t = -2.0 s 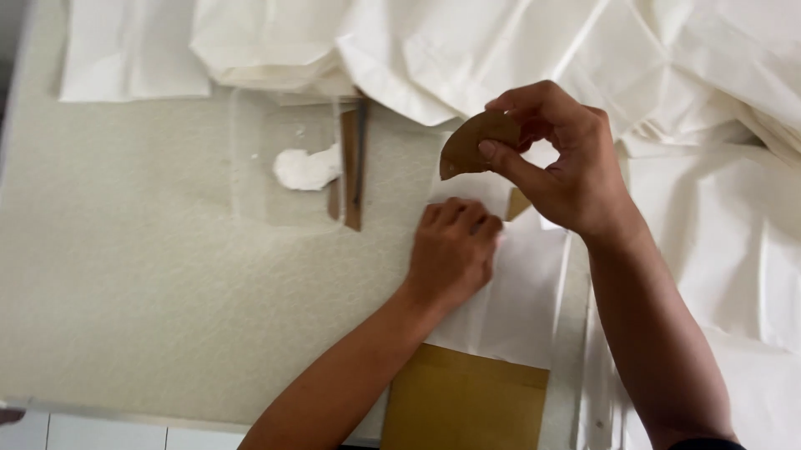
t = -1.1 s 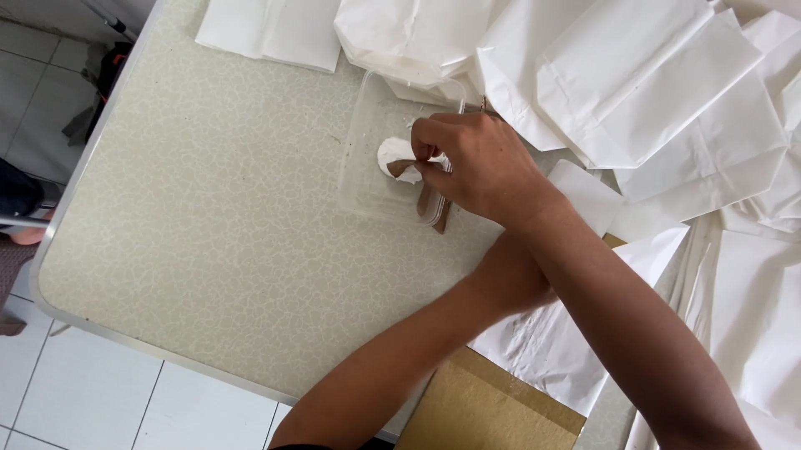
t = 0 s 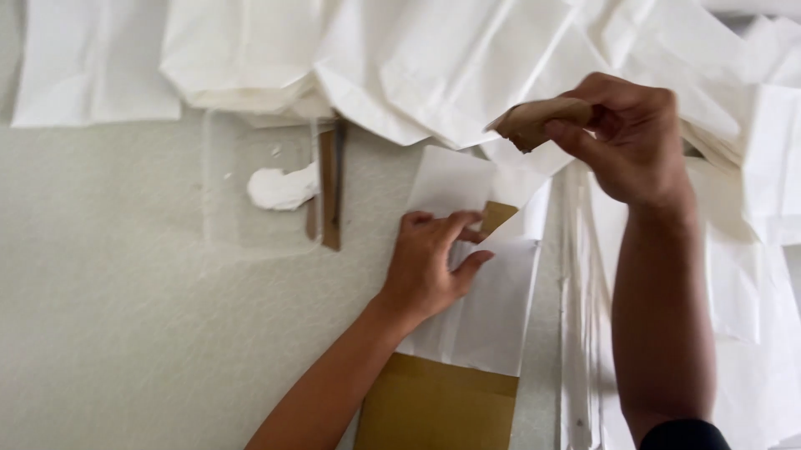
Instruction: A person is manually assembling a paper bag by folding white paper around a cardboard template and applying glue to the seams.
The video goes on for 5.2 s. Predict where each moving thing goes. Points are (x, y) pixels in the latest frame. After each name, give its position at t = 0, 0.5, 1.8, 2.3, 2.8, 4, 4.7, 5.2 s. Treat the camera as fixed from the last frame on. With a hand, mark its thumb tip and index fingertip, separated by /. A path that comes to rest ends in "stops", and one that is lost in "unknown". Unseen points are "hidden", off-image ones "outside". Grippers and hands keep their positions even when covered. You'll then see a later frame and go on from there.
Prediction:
brown cardboard glue spreader: (538, 121) (513, 180) (505, 202) (507, 170) (492, 210) (494, 183) (506, 172) (503, 174)
yellow-brown cardboard template: (438, 406) (438, 406) (438, 406) (438, 406) (438, 406) (475, 408) (482, 408) (482, 408)
left hand: (490, 254)/(481, 223) (483, 269)/(487, 263) (482, 265)/(484, 262) (482, 266)/(488, 259) (482, 265)/(484, 263) (496, 291)/(490, 259) stops
right hand: (549, 124)/(553, 121) (511, 187)/(488, 178) (488, 216)/(487, 206) (487, 176)/(495, 170) (478, 213)/(482, 204) (496, 191)/(495, 182) (484, 197)/(481, 179) (480, 190)/(483, 184)

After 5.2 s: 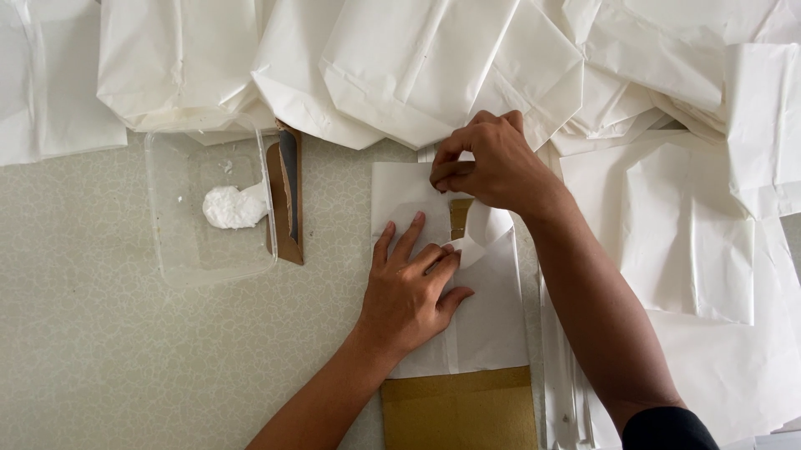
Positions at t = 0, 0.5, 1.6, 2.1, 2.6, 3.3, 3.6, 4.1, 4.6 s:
brown cardboard glue spreader: (456, 170) (457, 165) (440, 218) (451, 163) (456, 144) (216, 242) (243, 251) stops
white paper bag: (458, 270) (458, 270) (462, 269) (459, 270) (460, 267) (467, 256) (465, 318) (460, 266) (454, 264)
left hand: (471, 291)/(457, 258) (471, 290)/(459, 259) (472, 287)/(458, 263) (474, 288)/(458, 261) (473, 289)/(458, 260) (453, 284)/(459, 256) (465, 266)/(437, 288) (457, 268)/(455, 245) (442, 239)/(435, 240)
right hand: (439, 187)/(440, 181) (434, 177)/(435, 172) (443, 235)/(428, 196) (449, 169)/(442, 139) (449, 139)/(450, 142) (233, 268)/(221, 250) (318, 262)/(306, 275) (478, 152)/(490, 161) (490, 212)/(453, 159)

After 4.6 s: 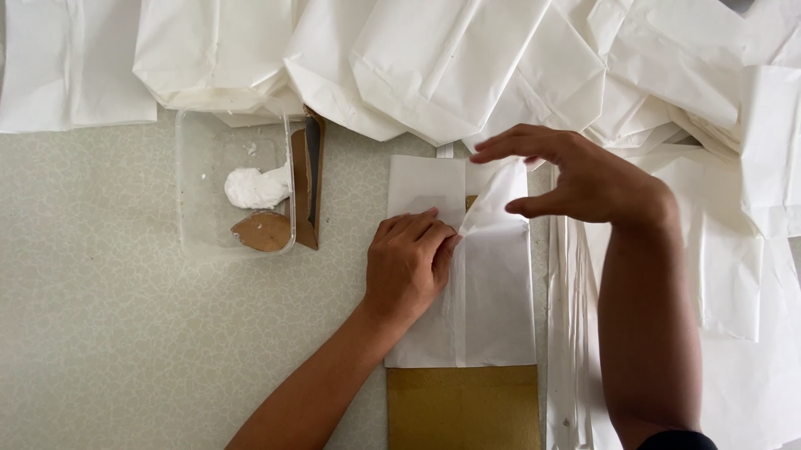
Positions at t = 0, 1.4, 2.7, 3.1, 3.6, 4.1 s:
left hand: (455, 234)/(448, 236) (453, 245)/(464, 216) (449, 248)/(456, 215) (448, 247)/(451, 210) (449, 249)/(451, 205) (449, 246)/(448, 203)
right hand: (506, 210)/(474, 156) (476, 206)/(465, 170) (473, 215)/(458, 182) (470, 208)/(452, 175) (466, 196)/(454, 161) (476, 201)/(460, 165)

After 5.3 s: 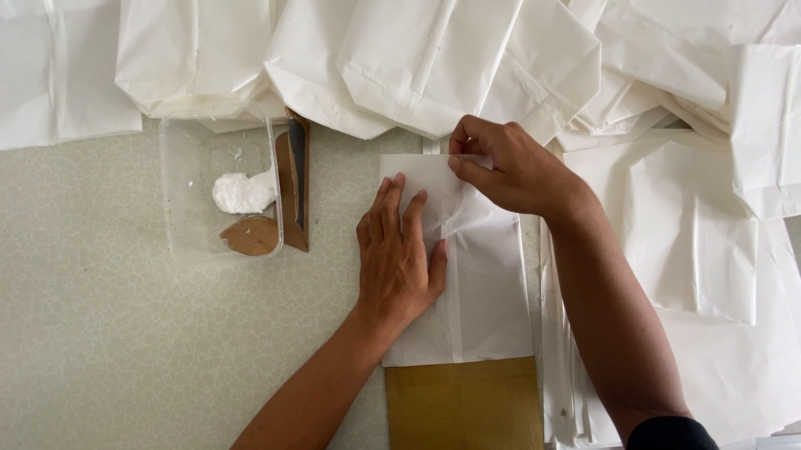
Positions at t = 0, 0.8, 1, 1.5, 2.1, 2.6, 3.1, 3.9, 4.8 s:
white paper bag: (458, 259) (465, 251) (466, 242) (475, 245) (476, 244) (478, 244) (478, 247) (482, 242) (471, 225)
left hand: (440, 243)/(424, 197) (467, 257)/(452, 238) (462, 252)/(455, 223) (471, 257)/(476, 229) (467, 255)/(470, 232) (463, 259)/(470, 238) (468, 253)/(469, 233) (468, 259)/(477, 234) (514, 264)/(515, 252)
right hand: (447, 161)/(458, 164) (452, 156)/(469, 190) (445, 166)/(485, 201) (456, 175)/(461, 168) (457, 171)/(454, 157) (455, 168)/(452, 158) (445, 206)/(467, 202) (442, 180)/(455, 189) (452, 139)/(492, 193)

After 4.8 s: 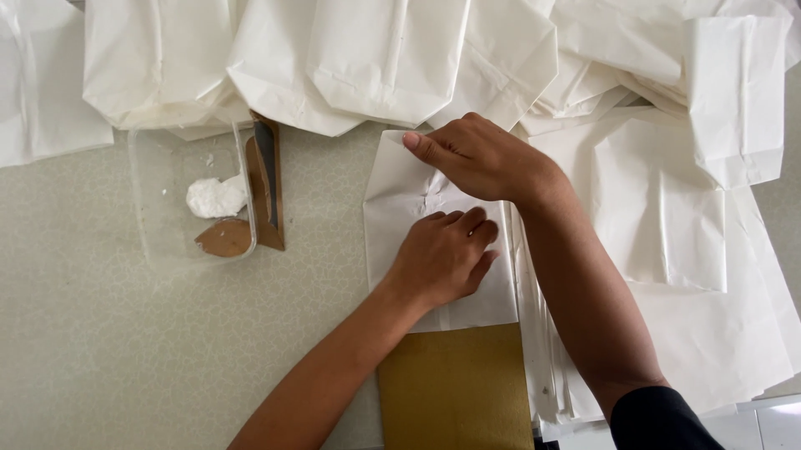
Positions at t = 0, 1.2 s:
white paper bag: (441, 215) (442, 247)
left hand: (487, 250)/(487, 239) (432, 247)/(399, 208)
right hand: (411, 131)/(458, 182) (396, 198)/(422, 193)

